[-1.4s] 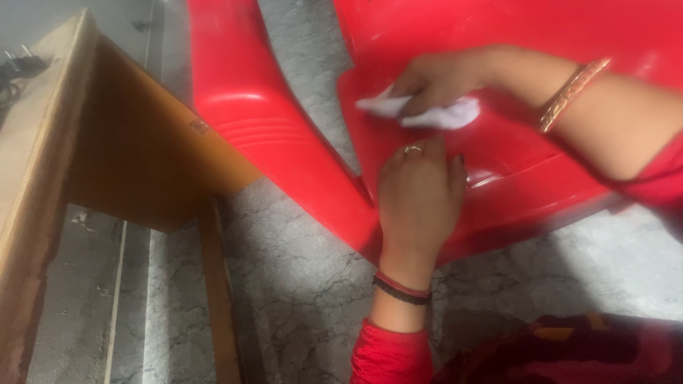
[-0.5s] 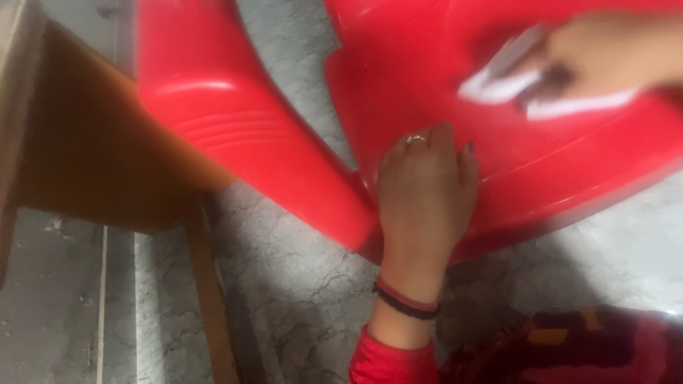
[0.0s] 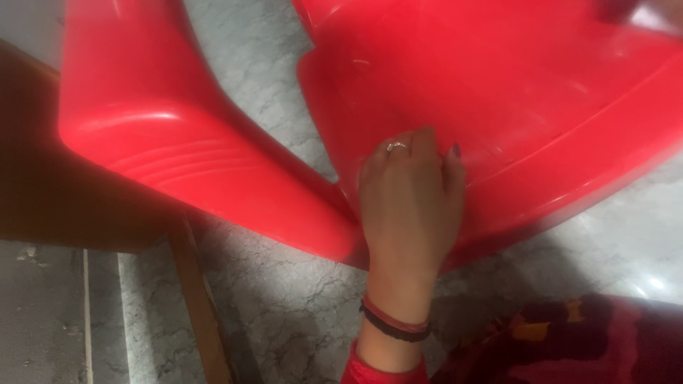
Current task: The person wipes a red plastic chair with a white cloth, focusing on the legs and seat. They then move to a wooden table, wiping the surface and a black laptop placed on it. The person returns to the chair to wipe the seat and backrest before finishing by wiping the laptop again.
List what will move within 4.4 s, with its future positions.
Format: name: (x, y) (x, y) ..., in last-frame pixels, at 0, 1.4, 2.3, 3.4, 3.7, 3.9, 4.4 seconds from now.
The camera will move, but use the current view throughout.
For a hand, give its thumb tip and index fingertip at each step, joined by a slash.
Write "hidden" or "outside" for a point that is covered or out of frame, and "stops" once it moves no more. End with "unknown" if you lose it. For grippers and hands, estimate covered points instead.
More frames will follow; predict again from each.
white cloth: (656, 17) (410, 129) (582, 57) (573, 81) (548, 103) (486, 150) (498, 119)
left hand: (453, 151)/(434, 159) (361, 170)/(353, 126) (461, 156)/(417, 107) (506, 149)/(499, 106) (493, 154)/(484, 110) (508, 157)/(497, 110) (496, 165)/(497, 117)
right hand: (573, 49)/(556, 29) (420, 175)/(405, 152) (574, 90)/(583, 64) (574, 121)/(580, 84) (533, 143)/(552, 99) (490, 179)/(485, 153) (484, 161)/(497, 124)

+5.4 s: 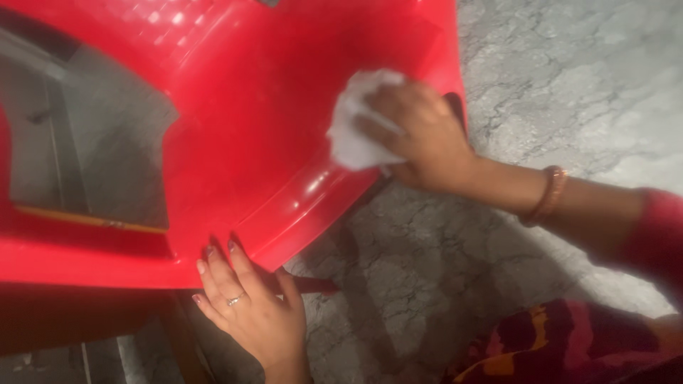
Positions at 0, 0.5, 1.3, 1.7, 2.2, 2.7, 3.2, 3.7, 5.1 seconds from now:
white cloth: (366, 119) (234, 250) (265, 307) (232, 179) (277, 88) (291, 61) (280, 3) (278, 13) (202, 91)
left hand: (278, 269)/(230, 243) (258, 301)/(196, 298) (235, 363)/(195, 354) (166, 285)/(99, 283) (234, 201)/(205, 189) (242, 157)/(238, 150) (231, 99)/(201, 93) (236, 131)/(210, 120) outside
right hand: (378, 153)/(350, 123) (242, 279)/(195, 279) (265, 357)/(254, 352) (244, 190)/(198, 184) (279, 104)/(274, 82) (290, 70)/(278, 52) (277, 42)/(265, 2) (269, 53)/(260, 9) (182, 103)/(206, 93)

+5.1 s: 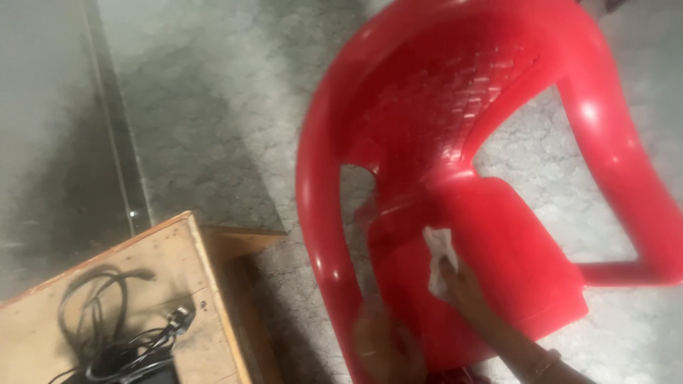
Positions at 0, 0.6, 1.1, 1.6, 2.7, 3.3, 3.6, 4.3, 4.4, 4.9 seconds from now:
white cloth: (440, 259) (318, 178) (377, 35) outside (553, 44) (633, 114) (576, 107) (424, 46) (423, 48) hidden
left hand: (405, 311)/(374, 285) (362, 262)/(313, 263) (369, 265)/(317, 264) (366, 275)/(320, 278) (354, 281)/(327, 290) (348, 279)/(322, 289) (351, 279)/(322, 288) (364, 288)/(316, 288) (362, 291)/(313, 292) (368, 294)/(316, 294)
right hand: (429, 265)/(431, 244) (312, 177)/(284, 172) (373, 57)/(362, 24) (452, 6)/outside (543, 61)/(570, 19) (658, 105)/(615, 109) (629, 77)/(578, 81) (408, 66)/(399, 33) (407, 69)/(395, 35) (324, 237)/(312, 220)

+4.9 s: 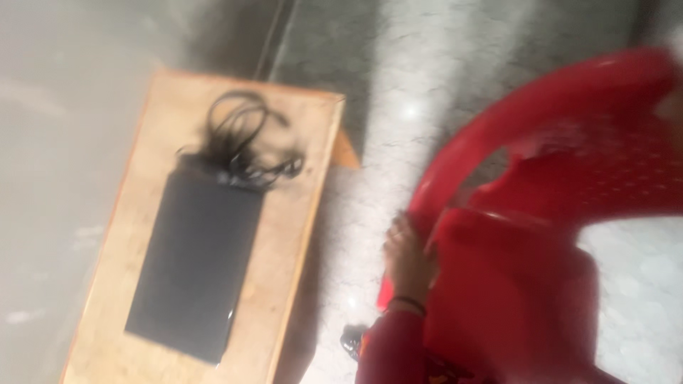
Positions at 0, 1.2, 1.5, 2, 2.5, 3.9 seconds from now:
white cloth: hidden (211, 263) (196, 282) (169, 231) (156, 261) (180, 266)
left hand: (436, 241)/(397, 212) (232, 359)/(206, 341) (236, 353)/(211, 335) (245, 356)/(221, 340) (247, 348)/(223, 334) (238, 340)/(210, 322)
right hand: (449, 178)/(452, 159) (211, 269)/(198, 244) (197, 289)/(183, 261) (173, 240)/(152, 217) (169, 263)/(140, 255) (196, 272)/(165, 266)

